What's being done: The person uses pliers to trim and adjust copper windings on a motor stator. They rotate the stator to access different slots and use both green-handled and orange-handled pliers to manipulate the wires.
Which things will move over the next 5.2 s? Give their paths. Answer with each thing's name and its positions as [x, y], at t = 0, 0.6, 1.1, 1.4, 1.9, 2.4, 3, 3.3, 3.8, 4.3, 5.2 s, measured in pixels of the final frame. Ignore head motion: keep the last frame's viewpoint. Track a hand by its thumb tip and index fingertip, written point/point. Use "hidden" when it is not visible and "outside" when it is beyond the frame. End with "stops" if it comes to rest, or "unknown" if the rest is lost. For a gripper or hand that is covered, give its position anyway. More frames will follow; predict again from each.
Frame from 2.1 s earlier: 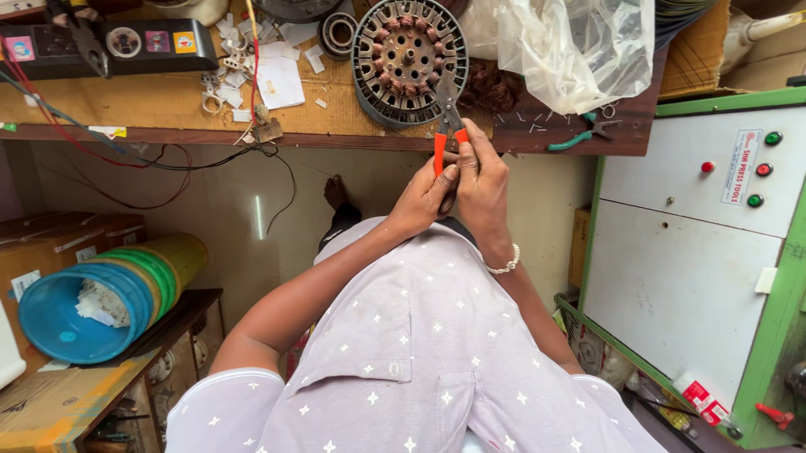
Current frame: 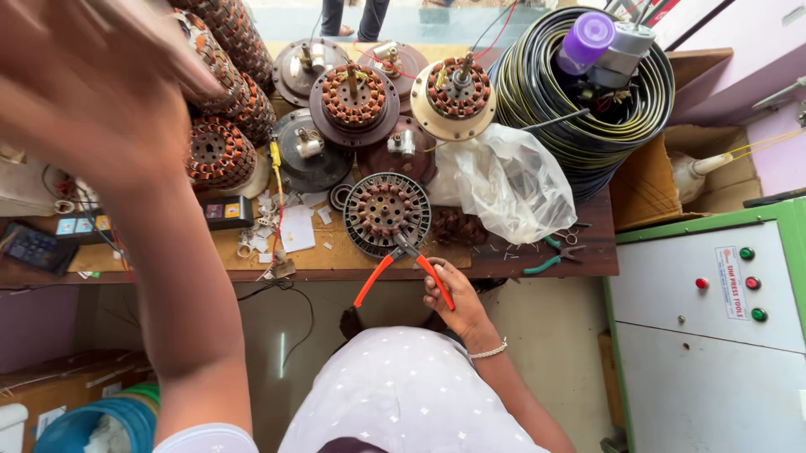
orange-handled cutting pliers: [404, 255] [404, 263] [404, 259] [401, 258] [407, 259] [404, 255] [399, 262] [396, 264] [396, 258] [397, 265] [457, 257]
left hand: [128, 3]/[155, 15] [373, 306]/[375, 310] [392, 305]/[388, 312] [392, 310]/[391, 312] [330, 251]/[344, 253] [387, 162]/[385, 164] [390, 175]/[391, 172] [399, 178]/[397, 174] [391, 164]/[398, 169] [394, 169]/[400, 170] [395, 224]/[400, 225]
right hand: [437, 269]/[427, 265] [433, 252]/[424, 247] [436, 258]/[429, 257] [431, 256]/[407, 262] [417, 268]/[411, 255] [421, 264]/[416, 253] [416, 267]/[413, 253] [410, 268]/[410, 257] [401, 282]/[386, 280] [390, 279]/[386, 288] [461, 265]/[452, 265]

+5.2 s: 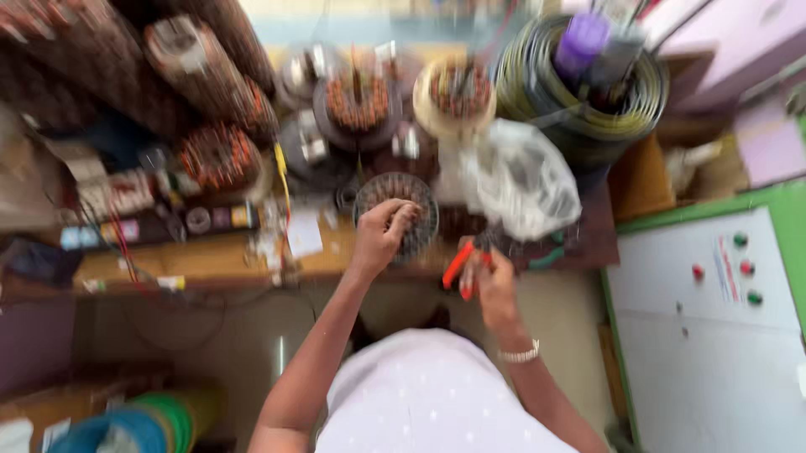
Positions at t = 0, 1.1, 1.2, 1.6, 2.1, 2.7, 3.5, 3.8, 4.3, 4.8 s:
orange-handled cutting pliers: [472, 255] [462, 272] [454, 277] [426, 266] [424, 270] [421, 268] [411, 262] [413, 266] stops
left hand: [410, 225]/[415, 226] [422, 275]/[422, 264] [396, 253]/[394, 246] [386, 192]/[382, 187] [396, 196]/[402, 194] [401, 190]/[409, 189] [354, 227]/[356, 233] [400, 315]/[399, 319] [409, 321]/[406, 334] [293, 215]/[341, 205]
right hand: [476, 264]/[467, 264] [473, 278]/[467, 267] [466, 279]/[458, 268] [443, 268]/[436, 273] [438, 268]/[438, 261] [439, 277]/[432, 266] [444, 273]/[430, 266] [434, 273]/[427, 266] [424, 278]/[394, 298] [401, 292]/[399, 290]

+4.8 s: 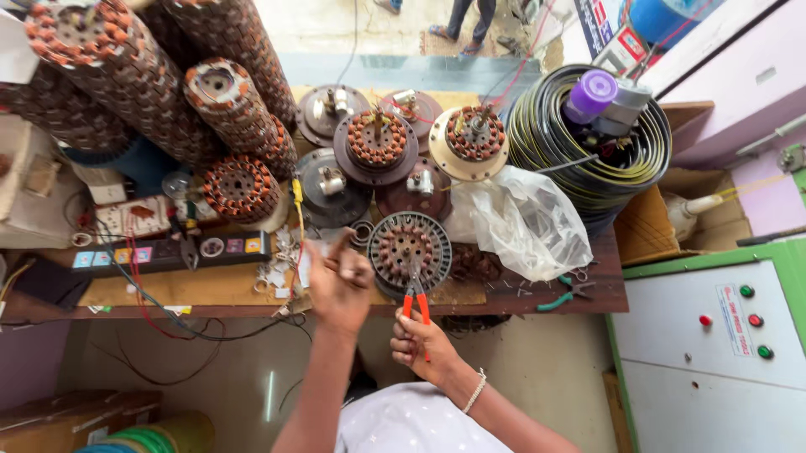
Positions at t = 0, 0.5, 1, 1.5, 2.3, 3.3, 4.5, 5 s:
orange-handled cutting pliers: [416, 294] [439, 313] [458, 286] [443, 288] [427, 305] [414, 297] [426, 290] [452, 290]
left hand: [300, 235]/[350, 227] [439, 293]/[452, 287] [439, 307]/[446, 304] [419, 309]/[419, 301] [384, 214]/[377, 212] [396, 215]/[404, 213] [384, 320]/[389, 315] [429, 310]/[433, 293]
right hand: [403, 318]/[401, 315] [441, 320]/[426, 320] [469, 293]/[451, 292] [460, 293]/[453, 282] [448, 310]/[440, 297] [437, 299]/[430, 292] [418, 303]/[416, 317] [442, 300]/[434, 298]

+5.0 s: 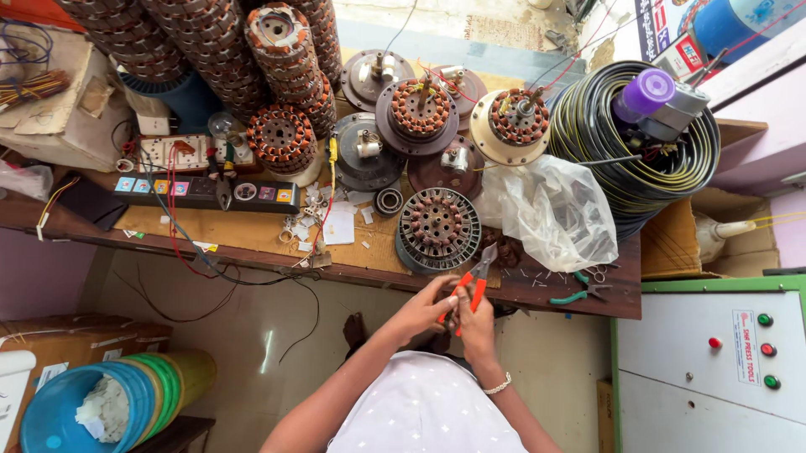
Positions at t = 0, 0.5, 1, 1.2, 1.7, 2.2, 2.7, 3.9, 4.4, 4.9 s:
orange-handled cutting pliers: [476, 278] [488, 275] [446, 278] [446, 274] [441, 279] [439, 272] [444, 278] [488, 267] [455, 280] [455, 280]
left hand: [451, 294]/[456, 279] [451, 283]/[458, 263] [412, 195]/[408, 187] [421, 199]/[427, 199] [432, 210]/[441, 209] [389, 293]/[385, 298] [443, 326]/[427, 338] [460, 286]/[472, 295] [411, 210]/[408, 206] [430, 197]/[439, 199]
right hand: [465, 287]/[456, 284] [505, 293]/[502, 276] [467, 287]/[460, 276] [466, 282]/[462, 276] [460, 287]/[461, 278] [468, 292]/[462, 277] [463, 281]/[428, 305] [495, 281]/[490, 288] [476, 290]/[469, 275] [473, 291]/[468, 275]

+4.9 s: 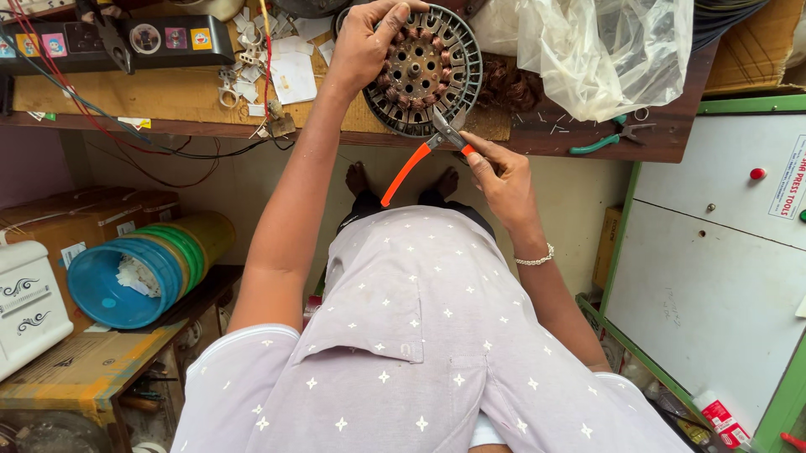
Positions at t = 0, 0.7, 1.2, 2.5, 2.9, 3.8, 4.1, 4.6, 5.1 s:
orange-handled cutting pliers: [445, 141] [421, 150] [418, 145] [466, 152] [490, 163] [455, 124] [452, 115] [453, 141] [439, 158]
motor stator with inner copper windings and empty outer slots: [418, 67] [410, 86] [403, 85] [403, 85] [416, 71] [388, 83] stops
left hand: [405, 11]/[420, 12] [422, 31]/[433, 31] [343, 23]/[348, 42] [394, 146]/[390, 141] [425, 115]/[422, 100] [449, 174]/[460, 157] [438, 157]/[447, 155] [406, 155]/[409, 152] [322, 29]/[324, 46]
right hand: [469, 155]/[464, 133] [444, 163]/[441, 136] [454, 151]/[435, 141] [461, 165]/[446, 177] [478, 175]/[462, 184] [481, 151]/[475, 122] [462, 147]/[470, 103] [484, 156]/[474, 125] [468, 172]/[457, 152]

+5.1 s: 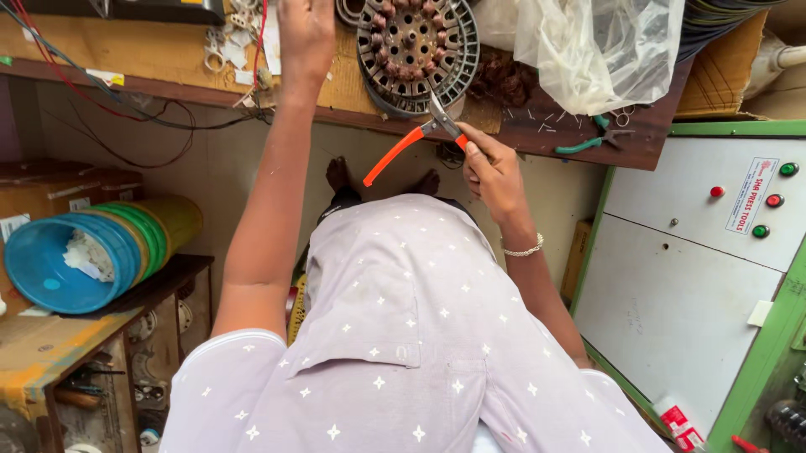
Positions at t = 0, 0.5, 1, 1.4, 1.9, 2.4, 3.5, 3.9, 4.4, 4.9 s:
orange-handled cutting pliers: [440, 128] [428, 131] [433, 122] [431, 114] [428, 117] [430, 131] [495, 120] [506, 127] [437, 132] [426, 124]
left hand: outside outside outside outside outside [414, 187]/[404, 198] [460, 152]/[468, 131] [461, 152]/[469, 129] [361, 9]/outside outside/[404, 12]
right hand: [469, 144]/[458, 123] [457, 145]/[447, 126] [459, 140]/[450, 118] [460, 134]/[474, 100] [460, 134]/[448, 121] [455, 144]/[450, 126] [488, 131]/[472, 124] [512, 144]/[502, 148] [468, 145]/[458, 128] [450, 135]/[465, 107]

